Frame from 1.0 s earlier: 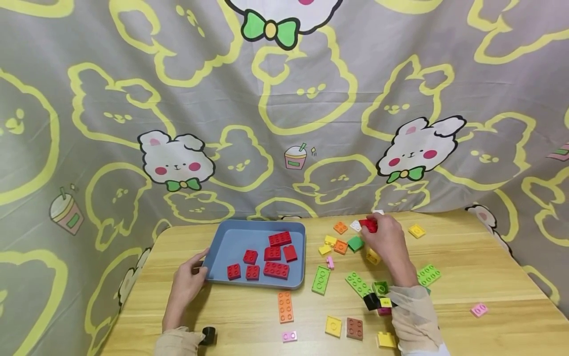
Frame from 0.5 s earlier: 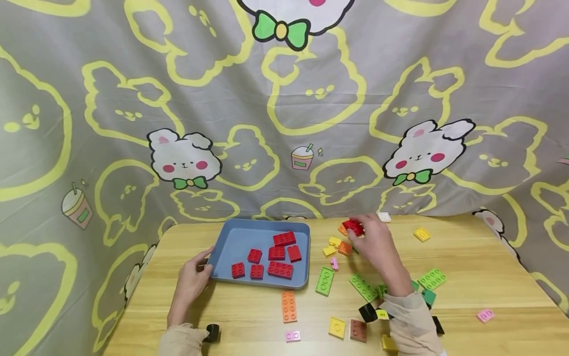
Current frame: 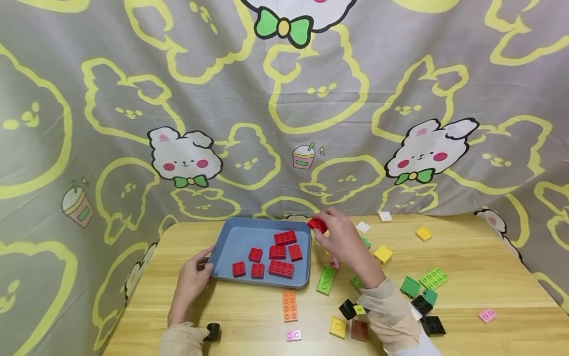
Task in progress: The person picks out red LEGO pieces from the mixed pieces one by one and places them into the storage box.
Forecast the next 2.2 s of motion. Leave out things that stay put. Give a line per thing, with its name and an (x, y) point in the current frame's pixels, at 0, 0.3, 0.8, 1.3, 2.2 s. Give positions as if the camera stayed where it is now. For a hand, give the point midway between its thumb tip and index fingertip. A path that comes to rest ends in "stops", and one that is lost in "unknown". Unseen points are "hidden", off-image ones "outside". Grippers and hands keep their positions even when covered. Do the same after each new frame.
red LEGO brick: (317, 225) (303, 226) (280, 231) (267, 233) (258, 239)
right hand: (314, 226) (299, 228) (276, 232) (265, 235) (257, 239)

